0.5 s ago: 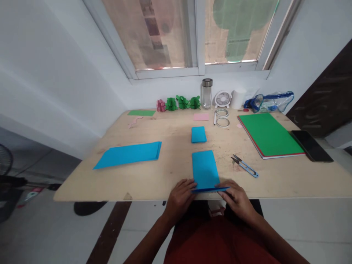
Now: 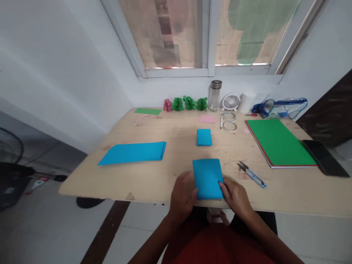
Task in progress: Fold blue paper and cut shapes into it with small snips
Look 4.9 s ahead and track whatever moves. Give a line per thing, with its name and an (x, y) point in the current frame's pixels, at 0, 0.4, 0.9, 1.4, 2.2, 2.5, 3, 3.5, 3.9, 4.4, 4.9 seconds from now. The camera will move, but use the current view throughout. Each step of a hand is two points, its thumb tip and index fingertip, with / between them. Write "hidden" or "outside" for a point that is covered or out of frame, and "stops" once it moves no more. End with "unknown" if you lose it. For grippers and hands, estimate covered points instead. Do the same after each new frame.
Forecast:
left hand: (195, 189)/(194, 175) (204, 189)/(206, 172) (205, 188)/(204, 171) (204, 187)/(203, 171) (200, 181)/(203, 171) (200, 181)/(204, 171) (200, 180)/(204, 171) (195, 198)/(193, 182) (193, 204)/(194, 197) (209, 216)/(208, 197) (202, 219)/(203, 200)
right hand: (220, 183)/(222, 189) (221, 180)/(220, 178) (220, 178)/(220, 169) (220, 179)/(220, 169) (220, 179)/(220, 167) (225, 183)/(222, 169) (207, 173)/(202, 165) stops

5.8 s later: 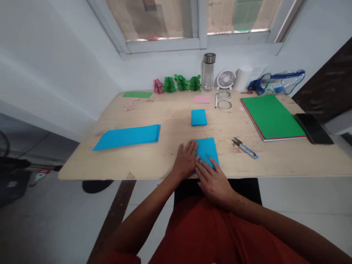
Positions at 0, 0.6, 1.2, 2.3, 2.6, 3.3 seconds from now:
left hand: (198, 156)/(198, 144) (199, 157)/(198, 144) (199, 156)/(198, 145) (202, 156)/(196, 141) (205, 174)/(203, 158) (208, 181)/(204, 163)
right hand: (198, 182)/(194, 170) (214, 185)/(209, 175) (204, 163)/(202, 151) (208, 153)/(209, 141) (209, 153)/(209, 141) (193, 156)/(190, 143)

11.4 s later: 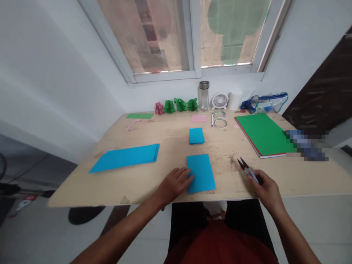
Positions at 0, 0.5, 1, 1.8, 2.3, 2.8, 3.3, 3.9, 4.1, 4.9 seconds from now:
folded blue paper sheet: (200, 173) (190, 161) (204, 174) (206, 175) (206, 178) (207, 177) (206, 176) (207, 177) (207, 177) (209, 186)
small blue-handled snips: (249, 172) (248, 182) (240, 198) (232, 207) (233, 212) (233, 209) (234, 206) (234, 200) (234, 201) (235, 207)
left hand: (187, 181)/(192, 179) (183, 172)/(191, 169) (211, 185)/(214, 177) (215, 183)/(215, 168) (215, 199)/(218, 172) (215, 194)/(217, 174) (217, 192)/(218, 173) (218, 194)/(220, 175) (218, 195)/(221, 176) (220, 209)/(225, 187)
right hand: (249, 176)/(248, 177) (248, 186)/(247, 191) (243, 202)/(239, 208) (232, 208)/(230, 213) (234, 214)/(232, 218) (233, 212)/(232, 215) (234, 209)/(232, 213) (233, 200)/(232, 216) (233, 201)/(231, 217) (234, 208)/(232, 224)

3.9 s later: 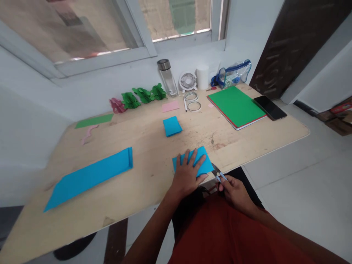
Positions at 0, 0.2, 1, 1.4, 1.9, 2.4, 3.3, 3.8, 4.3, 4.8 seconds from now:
folded blue paper sheet: (193, 162) (193, 162) (197, 171) (197, 170) (197, 170) (196, 171) (190, 154) (183, 154) (186, 161) (185, 163)
small blue-handled snips: (221, 176) (221, 176) (223, 180) (223, 175) (221, 170) (220, 166) (242, 145) (220, 140) (225, 140) (225, 140)
left hand: (206, 175)/(205, 157) (206, 175)/(205, 157) (211, 187)/(211, 166) (208, 185)/(210, 166) (208, 185)/(211, 167) (208, 186)/(211, 168) (189, 163)/(192, 148) (177, 163)/(184, 156) (178, 175)/(185, 170) (177, 180)/(182, 176)
right hand: (219, 176)/(222, 189) (220, 177)/(222, 190) (222, 182)/(223, 195) (221, 175)/(222, 188) (219, 169)/(221, 182) (219, 166)/(220, 176) (244, 149)/(240, 159) (223, 144)/(221, 139) (208, 156)/(197, 148) (200, 164)/(197, 166)

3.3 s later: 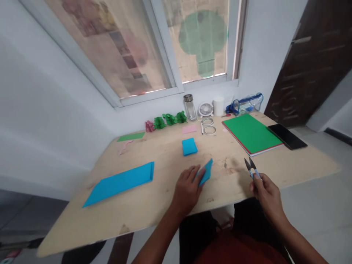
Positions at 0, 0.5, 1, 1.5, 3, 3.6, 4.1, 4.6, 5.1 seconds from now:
folded blue paper sheet: (202, 174) (196, 174) (198, 181) (197, 183) stops
small blue-handled snips: (254, 172) (233, 164) (237, 165) stops
left hand: (202, 183)/(205, 169) (190, 183)/(197, 176) (190, 194)/(197, 190) (189, 199)/(194, 195) (187, 194)/(183, 187) (188, 195)/(181, 186) (186, 193)/(185, 189) (188, 196)/(190, 189) (189, 196)/(190, 189)
right hand: (255, 176)/(253, 187) (235, 168)/(233, 164) (220, 179)/(210, 170) (212, 186)/(209, 188) (204, 174)/(208, 179) (205, 176)/(210, 182) (204, 176)/(209, 181) stops

